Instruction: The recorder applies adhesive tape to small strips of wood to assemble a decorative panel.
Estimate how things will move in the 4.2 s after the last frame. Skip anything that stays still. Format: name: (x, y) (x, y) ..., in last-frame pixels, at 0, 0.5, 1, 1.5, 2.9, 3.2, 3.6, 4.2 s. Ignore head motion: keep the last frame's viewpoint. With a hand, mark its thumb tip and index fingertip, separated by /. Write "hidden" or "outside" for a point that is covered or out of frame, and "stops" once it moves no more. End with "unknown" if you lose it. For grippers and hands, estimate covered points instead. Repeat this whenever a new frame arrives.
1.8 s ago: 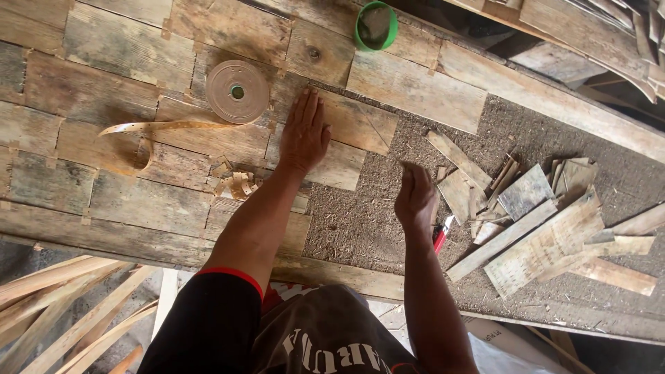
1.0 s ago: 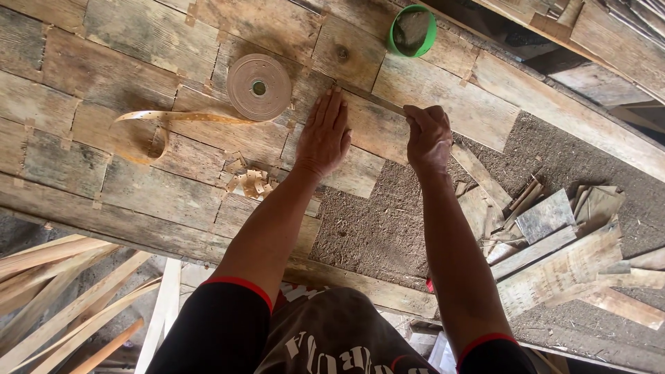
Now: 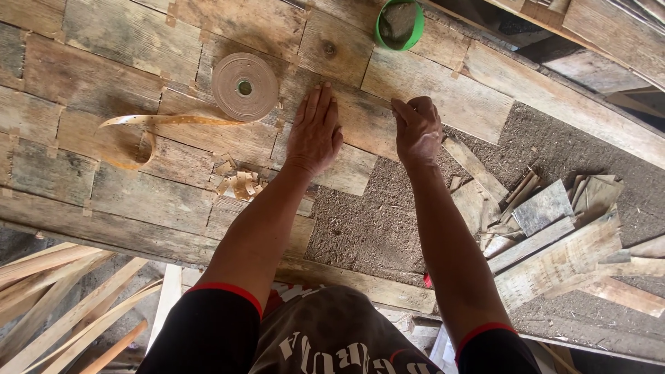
thin wood sliver: (366, 95) (372, 99) (381, 100) stops
left hand: (341, 128)/(331, 94) (340, 128)/(331, 94) (339, 129)/(332, 95) (339, 128)/(332, 94) (340, 128)/(331, 96) (348, 110)/(344, 82) (355, 113)/(359, 80) (354, 111)/(363, 80)
right hand: (394, 107)/(395, 104) (410, 114)/(415, 112) (417, 129)/(418, 120) (416, 128)/(414, 117) (357, 118)/(378, 86) (356, 117)/(378, 85) (361, 116)/(386, 84) (382, 129)/(398, 96)

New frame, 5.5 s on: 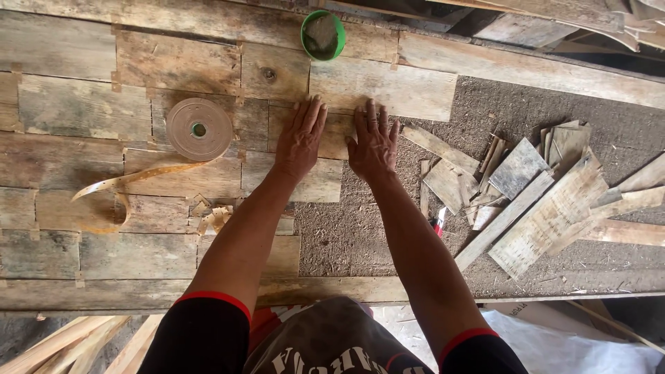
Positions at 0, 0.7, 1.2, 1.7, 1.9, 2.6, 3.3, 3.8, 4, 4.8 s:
red utility knife: (439, 224) (439, 224) (435, 226) (365, 123) (360, 117) (358, 113) (365, 98) (374, 117) (379, 108) (397, 136)
narrow wood offcut strip: (425, 189) (425, 189) (398, 209) (392, 204) stops
right hand: (347, 135)/(358, 105) (416, 226)/(439, 226) (434, 229)/(435, 225) (372, 123)/(363, 117) (365, 117)/(356, 112) (365, 112)/(363, 112) (370, 105)/(369, 109) (381, 119)/(378, 120) (390, 129)/(370, 99) (396, 152)/(382, 125)

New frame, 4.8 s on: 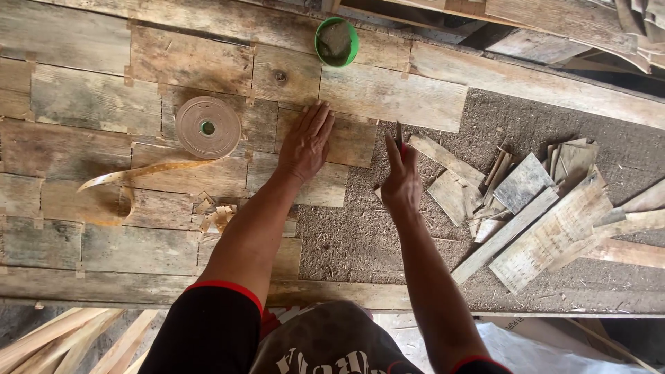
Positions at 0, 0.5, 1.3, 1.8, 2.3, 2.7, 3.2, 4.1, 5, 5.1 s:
red utility knife: (402, 149) (404, 246) (405, 244) (407, 247) (403, 251) (398, 260) stops
small piece of brown paper tape: hidden hidden hidden (204, 231) (209, 228) (197, 248) (225, 247) (316, 190) (328, 65) (331, 60)
left hand: (326, 138)/(331, 110) (324, 137)/(332, 110) (226, 209)/(224, 203) (204, 228)/(201, 224) (213, 222)/(212, 222) (195, 247)/(193, 244) (220, 251)/(212, 239) (313, 195)/(293, 165) (317, 60)/(305, 43) (317, 54)/(306, 37)
right hand: (400, 164)/(388, 137) (407, 257)/(418, 238) (408, 245)/(414, 245) (413, 253)/(421, 242) (411, 256)/(418, 245) (405, 261)/(413, 247) (343, 261)/(340, 253) (322, 185)/(320, 184) (347, 62)/(336, 70) (342, 60)/(335, 66)

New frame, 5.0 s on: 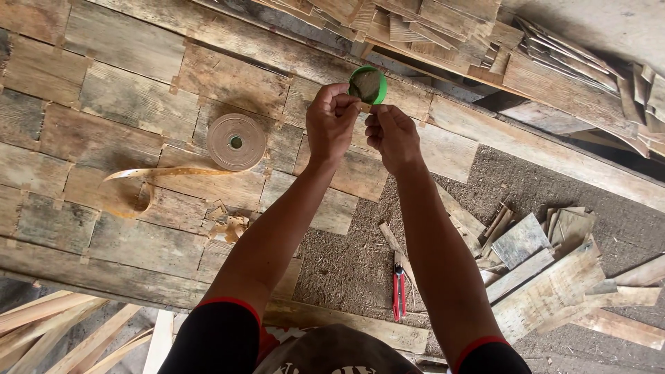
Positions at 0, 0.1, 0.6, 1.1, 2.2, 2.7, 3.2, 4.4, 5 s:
small piece of brown paper tape: (366, 107) (369, 103) (364, 86) (364, 81) (367, 90) (364, 82) (349, 104) (331, 145) (333, 145)
left hand: (357, 101)/(349, 85) (358, 96)/(351, 81) (351, 87)/(348, 70) (366, 78)/(334, 75) (361, 87)/(349, 60) (361, 77)/(349, 51) (347, 106)/(326, 92) (314, 161)/(321, 138) (327, 166)/(330, 141)
right hand: (383, 106)/(371, 112) (379, 104)/(371, 108) (372, 87)/(374, 90) (372, 83)/(375, 90) (378, 90)/(379, 92) (369, 81)/(378, 76) (384, 105)/(383, 108) (336, 141)/(337, 142) (336, 141)/(340, 143)

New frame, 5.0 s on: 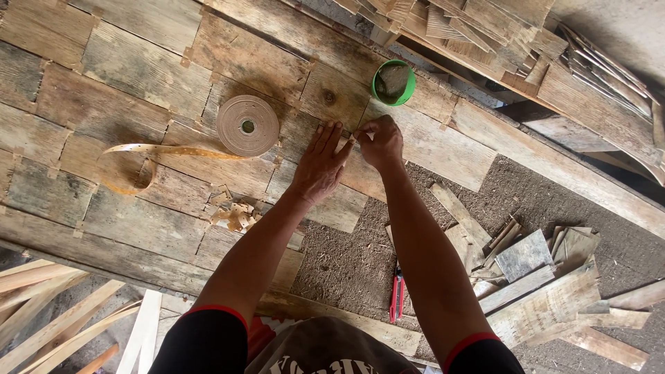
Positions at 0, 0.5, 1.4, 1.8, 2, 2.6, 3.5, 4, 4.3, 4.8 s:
left hand: (345, 159)/(351, 134) (345, 161)/(350, 133) (346, 161)/(348, 132) (347, 161)/(349, 130) (345, 158)/(343, 130) (343, 157)/(340, 129) stops
right hand: (355, 133)/(360, 136) (359, 129)/(364, 129) (356, 128)/(365, 129) (351, 135)/(368, 130) (350, 136)/(368, 133) (353, 128)/(368, 130) (352, 127)/(377, 125) (353, 131)/(375, 124) (351, 135)/(375, 124) (384, 143)/(388, 136)

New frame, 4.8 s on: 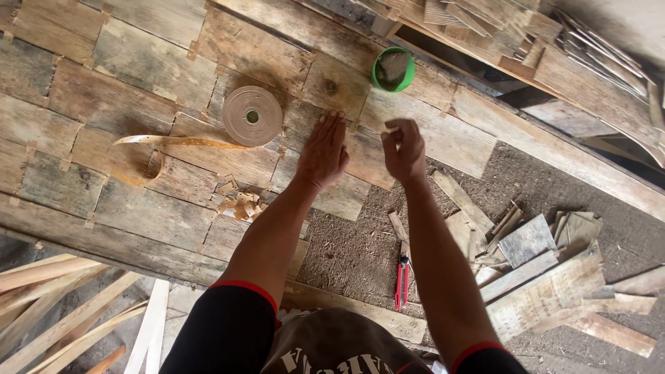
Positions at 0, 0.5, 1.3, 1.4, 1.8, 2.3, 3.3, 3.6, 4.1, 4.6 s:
small piece of brown paper tape: hidden hidden hidden hidden (237, 203) (231, 219) (296, 230) (335, 188) (404, 96) (395, 65)
left hand: (345, 146)/(341, 116) (356, 143)/(346, 111) (240, 236)/(237, 238) (227, 232)/(227, 229) (234, 201)/(233, 201) (223, 221)/(226, 218) (294, 242)/(291, 238) (332, 195)/(328, 183) (380, 101)/(375, 89) (399, 67)/(371, 62)
right hand: (386, 133)/(389, 126) (382, 275)/(380, 272) (373, 288)/(378, 280) (371, 285)/(372, 281) (370, 287)/(370, 282) (363, 282)/(363, 279) (306, 228)/(301, 221) (344, 193)/(342, 188) (416, 99)/(416, 97) (409, 71)/(432, 56)

